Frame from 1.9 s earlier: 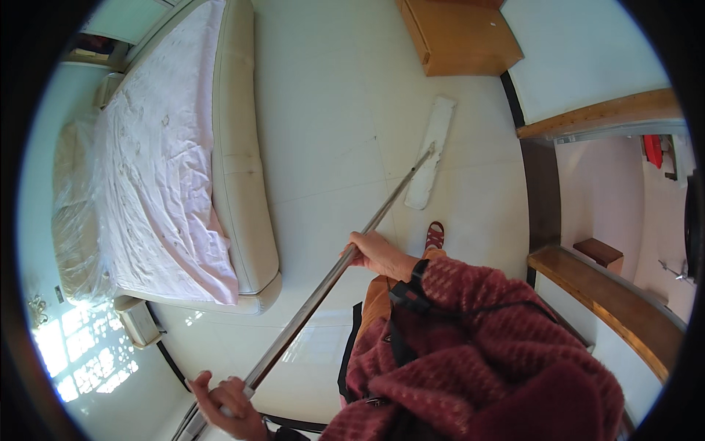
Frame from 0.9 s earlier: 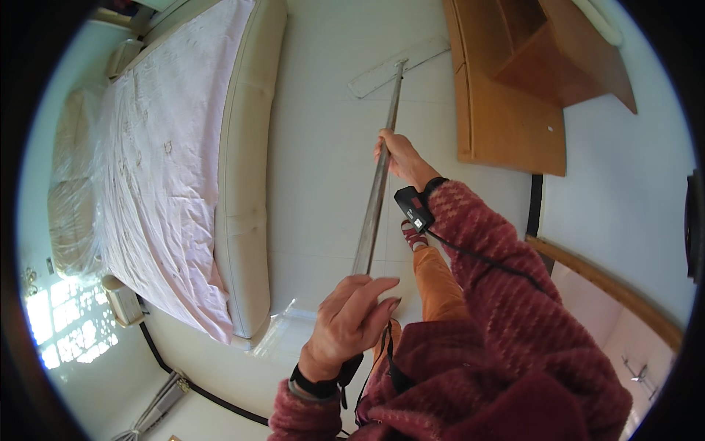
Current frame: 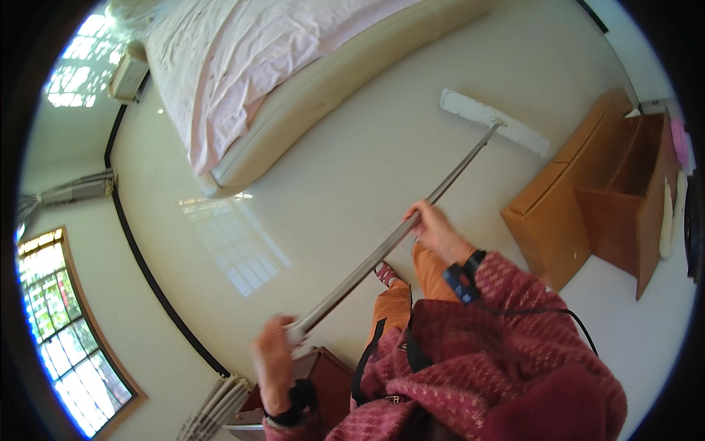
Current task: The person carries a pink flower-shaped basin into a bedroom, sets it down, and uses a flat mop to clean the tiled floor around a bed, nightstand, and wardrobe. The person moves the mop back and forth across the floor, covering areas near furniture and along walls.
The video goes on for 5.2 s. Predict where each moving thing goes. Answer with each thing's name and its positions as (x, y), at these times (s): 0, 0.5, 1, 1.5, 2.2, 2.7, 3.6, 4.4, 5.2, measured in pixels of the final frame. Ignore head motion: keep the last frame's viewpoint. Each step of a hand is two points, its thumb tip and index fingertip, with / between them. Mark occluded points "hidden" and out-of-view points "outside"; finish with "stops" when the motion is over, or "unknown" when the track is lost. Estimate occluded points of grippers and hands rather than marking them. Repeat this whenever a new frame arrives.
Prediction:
flat mop with metal pole and white head: (439, 191) (287, 320) (286, 273) (458, 70) (501, 91) (493, 120) (591, 49) (500, 21) (591, 19)
left hand: (286, 329)/(293, 325) outside outside/(213, 438) (288, 118)/(277, 84) (365, 131)/(346, 95) (374, 171)/(352, 167) (589, 49)/(581, 45) outside unknown
right hand: (413, 208)/(410, 212) (272, 365)/(271, 369) (270, 306)/(274, 310) (412, 88)/(421, 98) (460, 109)/(464, 116) (446, 132)/(452, 136) (571, 56)/(570, 58) (460, 42)/(461, 42) (569, 18)/(573, 20)

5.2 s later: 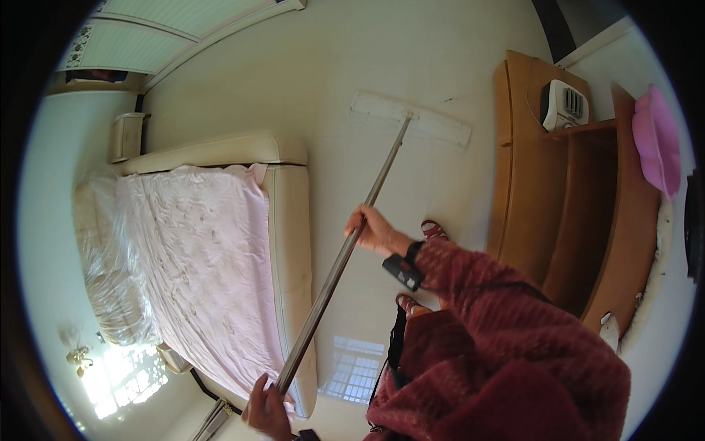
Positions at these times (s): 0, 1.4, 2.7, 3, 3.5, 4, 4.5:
flat mop with metal pole and white head: (374, 192) (412, 16) (254, 69) (223, 66) (193, 26) (171, 67) (147, 74)
left hand: (273, 388)/(260, 376) (347, 103)/(339, 104) (130, 183)/(137, 186) (142, 152)/(151, 160) (146, 58)/(154, 57) (126, 74)/(133, 77) (124, 86)/(129, 87)
right hand: (355, 210)/(362, 217) (404, 53)/(404, 55) (264, 115)/(264, 116) (236, 102)/(236, 103) (210, 47)/(210, 47) (182, 92)/(182, 92) (157, 89)/(158, 90)

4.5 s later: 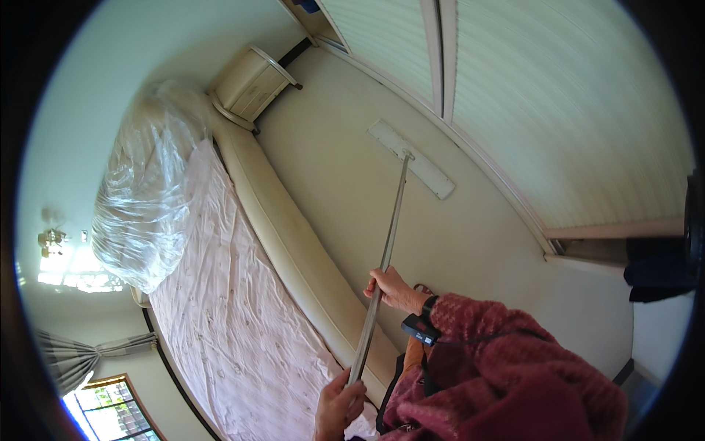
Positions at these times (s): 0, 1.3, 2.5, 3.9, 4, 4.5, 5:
flat mop with metal pole and white head: (389, 249) (310, 125) (281, 69) (252, 103) (254, 105) (266, 121) (314, 169)
left hand: (363, 388)/(367, 375) (295, 193)/(288, 198) (279, 80)/(280, 88) (255, 118)/(254, 124) (260, 120)/(260, 126) (286, 126)/(289, 136) (379, 194)/(385, 201)
right hand: (374, 268)/(375, 276) (305, 159)/(306, 164) (286, 88)/(289, 91) (264, 116)/(266, 118) (266, 119)/(269, 120) (281, 134)/(284, 134) (343, 188)/(348, 187)

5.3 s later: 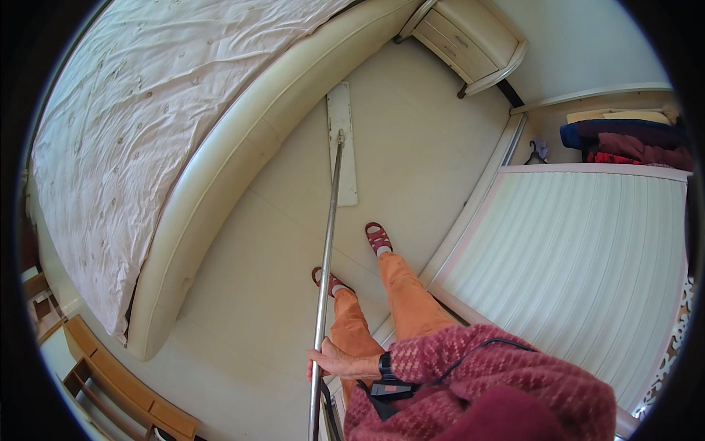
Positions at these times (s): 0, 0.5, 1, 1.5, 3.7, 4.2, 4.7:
flat mop with metal pole and white head: (328, 248) (415, 188) (467, 135) (384, 211) outside (539, 409) (558, 256)
left hand: outside (387, 350)/(381, 331) (460, 264)/(450, 249) (358, 423)/(359, 423) outside unknown
right hand: (309, 352)/(314, 352) (390, 223)/(390, 233) (438, 150)/(434, 160) (353, 237)/(356, 244) unknown

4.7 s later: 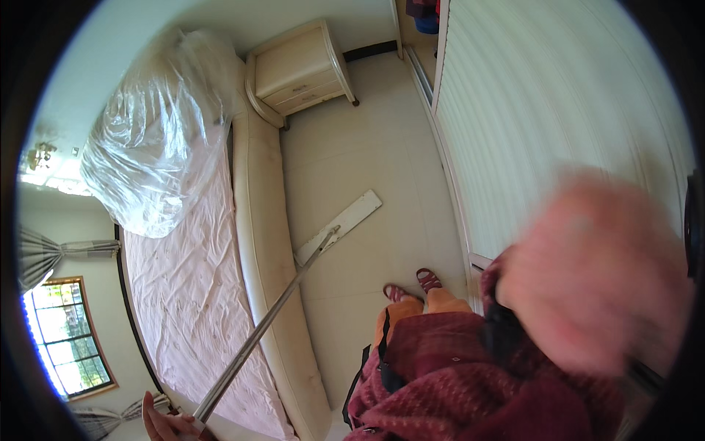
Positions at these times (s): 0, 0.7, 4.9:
flat mop with metal pole and white head: (284, 298) (254, 288) (283, 287)
left hand: (165, 416)/(143, 396) (153, 400)/(160, 392) (267, 430)/(272, 417)
right hand: (507, 216)/(496, 200) (401, 195)/(406, 192) (305, 309)/(317, 315)

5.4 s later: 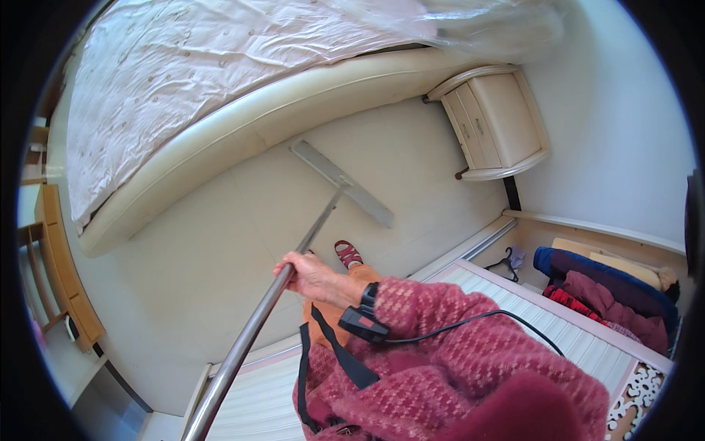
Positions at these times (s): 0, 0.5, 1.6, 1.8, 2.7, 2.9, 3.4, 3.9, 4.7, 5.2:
flat mop with metal pole and white head: (308, 239) (454, 229) (212, 300) (175, 332) (291, 291) (282, 297) (172, 341) (114, 386) (98, 371) outside
right hand: (286, 258)/(283, 262) (437, 211)/(435, 214) (221, 307)/(220, 311) (189, 333)/(191, 338) (275, 293)/(272, 301) (276, 294)/(272, 301) (204, 334)/(204, 338) (151, 370)/(155, 374) (129, 337)/(130, 335) (213, 393)/(211, 394)

